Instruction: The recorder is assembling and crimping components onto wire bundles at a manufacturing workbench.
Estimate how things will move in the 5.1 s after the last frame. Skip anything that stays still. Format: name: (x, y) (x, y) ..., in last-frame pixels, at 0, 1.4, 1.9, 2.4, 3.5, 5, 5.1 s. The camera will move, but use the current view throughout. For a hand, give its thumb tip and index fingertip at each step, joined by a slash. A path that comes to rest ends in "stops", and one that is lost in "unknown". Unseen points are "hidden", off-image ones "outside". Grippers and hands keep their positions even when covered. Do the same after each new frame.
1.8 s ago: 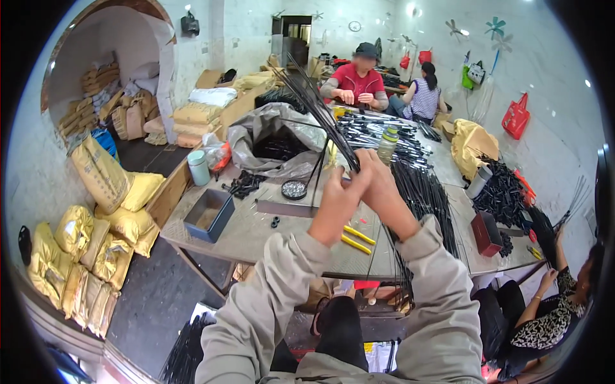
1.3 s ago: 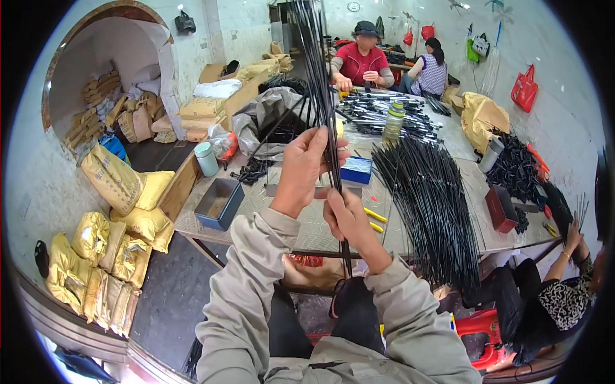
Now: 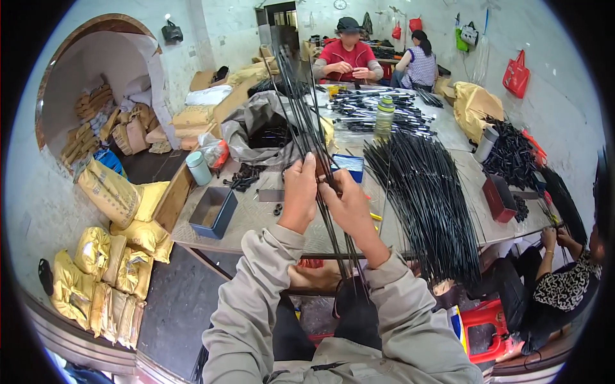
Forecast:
bundle of black umbrella ribs: (319, 173) (289, 171) (286, 180) (286, 183) (298, 185) (296, 197) (295, 197)
single black umbrella rib: hidden (384, 198) (357, 206) stops
single black umbrella rib: hidden hidden hidden hidden (355, 196) (376, 178) (391, 191)
left hand: (309, 152)/(321, 155) (298, 170)/(306, 161) (295, 185)/(299, 175) (291, 172)/(298, 162) (308, 177)/(320, 167) (311, 195)/(315, 182) (310, 195)/(313, 181)
right hand: (328, 182)/(329, 186) (389, 195)/(395, 194) (306, 225)/(302, 222) (316, 242)/(313, 236) (355, 208)/(353, 209) (367, 132)/(361, 140) (385, 139)/(383, 146)

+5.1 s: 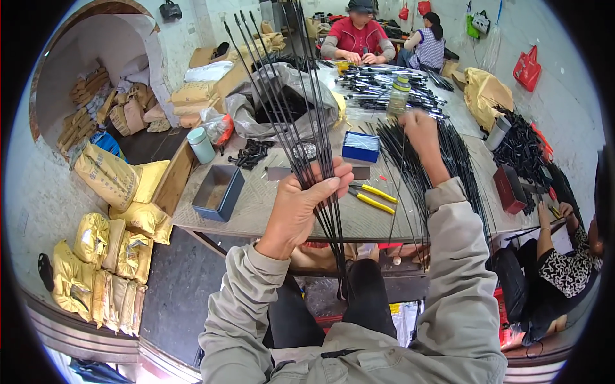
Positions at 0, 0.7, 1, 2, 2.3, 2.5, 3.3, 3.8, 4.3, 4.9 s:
bundle of black umbrella ribs: (316, 178) (306, 180) (332, 186) (304, 212) (308, 235) (315, 229) (319, 221) (317, 220) stops
left hand: (334, 177)/(335, 160) (322, 176)/(323, 158) (326, 191)/(325, 179) (290, 173)/(302, 151) (315, 255)/(323, 212) (321, 252)/(328, 215) (315, 237)/(326, 213) (309, 232)/(326, 209) (317, 237)/(322, 211) (317, 238)/(321, 212)
right hand: (404, 119)/(401, 125) (392, 214)/(388, 205) (337, 221)/(322, 221) (309, 262)/(300, 260) (310, 269)/(304, 268) (321, 257)/(319, 245) (363, 144)/(366, 142) (343, 157)/(342, 157) (341, 165)/(338, 165) (343, 166)/(338, 167)

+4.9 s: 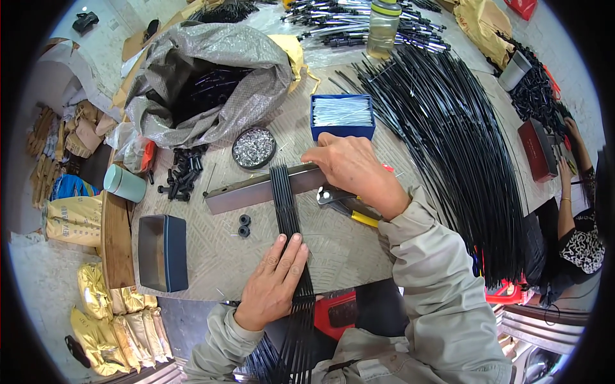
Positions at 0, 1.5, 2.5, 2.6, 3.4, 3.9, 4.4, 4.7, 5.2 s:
bundle of black umbrella ribs: (297, 264) (305, 273) (302, 278) (307, 278) (302, 275) (299, 273) (300, 275) (302, 273) (304, 260)
thin silver wire: (296, 166) (292, 164) (282, 171) (286, 167) hidden hidden hidden hidden hidden
thin silver wire: hidden hidden hidden hidden (299, 167) (295, 168) (286, 172) (282, 168) hidden
right hand: (323, 161)/(315, 162) (313, 158)/(308, 157) (322, 137)/(323, 134) (344, 111)/(346, 109) (319, 160)/(309, 159) (316, 160)/(308, 159) (307, 157)/(307, 154) (308, 152)/(305, 147) (346, 102)/(346, 101)

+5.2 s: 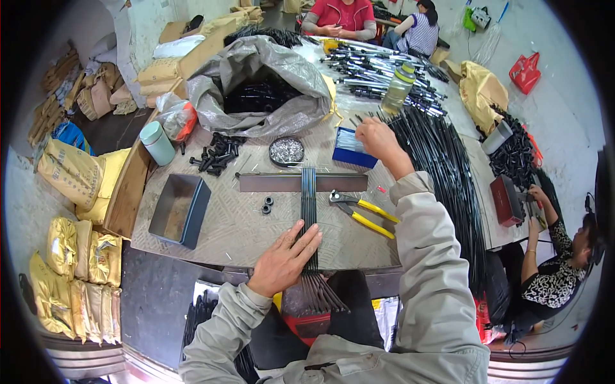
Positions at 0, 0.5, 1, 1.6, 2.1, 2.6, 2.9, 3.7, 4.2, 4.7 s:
bundle of black umbrella ribs: (309, 245) (309, 233) (322, 278) (324, 275) (317, 283) (310, 273) (316, 267) (352, 327) (344, 358) (301, 314)
thin silver wire: hidden (373, 172) (343, 276) (344, 273) (342, 286) hidden hidden hidden hidden hidden
left hand: (310, 268)/(318, 234) (309, 276)/(326, 235) (328, 282)/(343, 258) (331, 281)/(346, 260) (333, 293)/(347, 267) (328, 311)/(344, 266) (330, 284)/(339, 252) (332, 295)/(346, 274) (306, 325)/(295, 313) (313, 344)/(312, 334)
right hand: (361, 139)/(361, 138) (389, 187)/(381, 185) (370, 280)/(359, 276) (373, 279)/(364, 270) (371, 283)/(363, 281) (353, 307)/(339, 292) (334, 300)/(323, 292) outside outside (320, 355)/(312, 352)

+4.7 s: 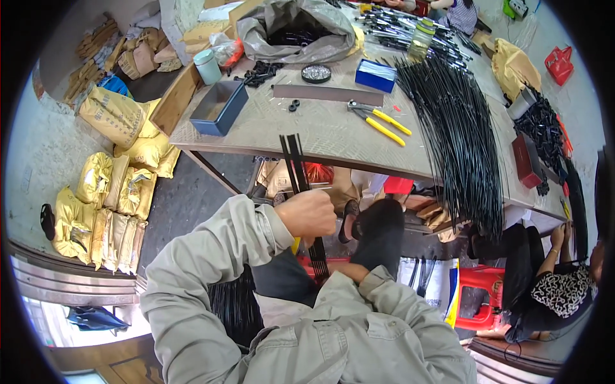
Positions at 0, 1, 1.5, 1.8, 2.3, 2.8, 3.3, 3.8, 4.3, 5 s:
bundle of black umbrella ribs: (309, 221) (284, 211) (292, 197) (295, 196) (298, 204) (306, 240) (328, 256) (330, 257) (328, 256) (324, 248)
thin silver wire: hidden hidden (292, 185) (294, 183) (298, 187) (307, 183) (333, 196) (337, 202) (336, 204) (320, 200)
thin silver wire: hidden hidden (292, 188) (294, 186) (299, 190) (307, 187) (339, 201) (342, 206) (338, 208) (318, 203)
short black plastic hub: hidden hidden hidden hidden (277, 87) (293, 121) (329, 186) (327, 194) (325, 196) (315, 197)
long black plastic runner sleeve: hidden hidden hidden hidden hidden (317, 105) (353, 167) (345, 171) (343, 171) (364, 206)
left hand: (312, 241)/(313, 227) (317, 202)/(322, 197) (299, 189)/(306, 195) (301, 189)/(307, 195) (303, 193)/(311, 201) (296, 190)/(313, 198) (320, 204)/(331, 208) (330, 212)/(327, 208) (325, 214)/(322, 205) (313, 211)/(303, 199)
right hand: (322, 282)/(315, 278) (300, 148)/(270, 169) (303, 43)/(306, 42) (316, 42)/(318, 39) (274, 97)/(285, 86) (294, 106)/(296, 113) (332, 168)/(331, 172) (324, 182)/(327, 183) (324, 185)/(327, 184) (343, 196)/(337, 190)

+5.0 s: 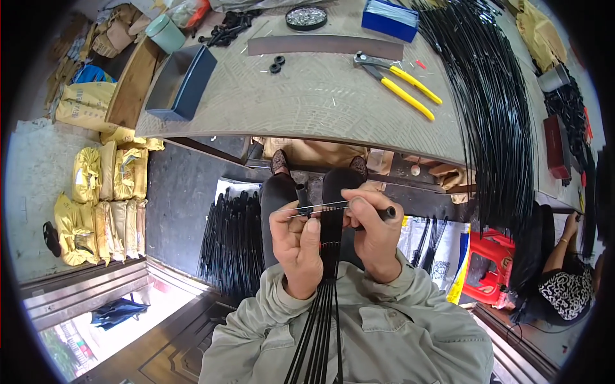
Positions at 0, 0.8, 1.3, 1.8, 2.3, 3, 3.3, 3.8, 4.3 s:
bundle of black umbrella ribs: (329, 274) (324, 272) (323, 275) (324, 277) (320, 276) (319, 278) (321, 279) (314, 280) (313, 279)
thin silver wire: (322, 205) (327, 208) (313, 215) (308, 217) (335, 213) (340, 217) (340, 215) (339, 214) (321, 212)
thin silver wire: (320, 211) (326, 214) (313, 218) (309, 220) (333, 215) (338, 219) (338, 217) (337, 216) (320, 215)
short black plastic hub: (315, 205) (302, 203) (285, 210) (282, 215) (319, 206) (323, 216) (321, 214) (324, 213) (317, 212)
long black plastic runner sleeve: (382, 215) (350, 225) (336, 233) (332, 234) (390, 178) (317, 184) (317, 182) (314, 184) (309, 184)
left hand: (313, 222)/(299, 204) (308, 226)/(295, 209) (292, 231)/(285, 223) (284, 234)/(286, 217) (312, 223)/(316, 207) (318, 223)/(319, 210) (315, 223)/(315, 209) (318, 224)/(320, 200) (316, 222)/(316, 193)
right hand: (353, 201)/(345, 189) (315, 234)/(315, 223) (302, 239)/(306, 227) (300, 245)/(306, 238) (419, 141)/(391, 132) (313, 193)/(298, 157) (313, 191)/(298, 153) (326, 187)/(299, 145) (321, 188)/(298, 150)

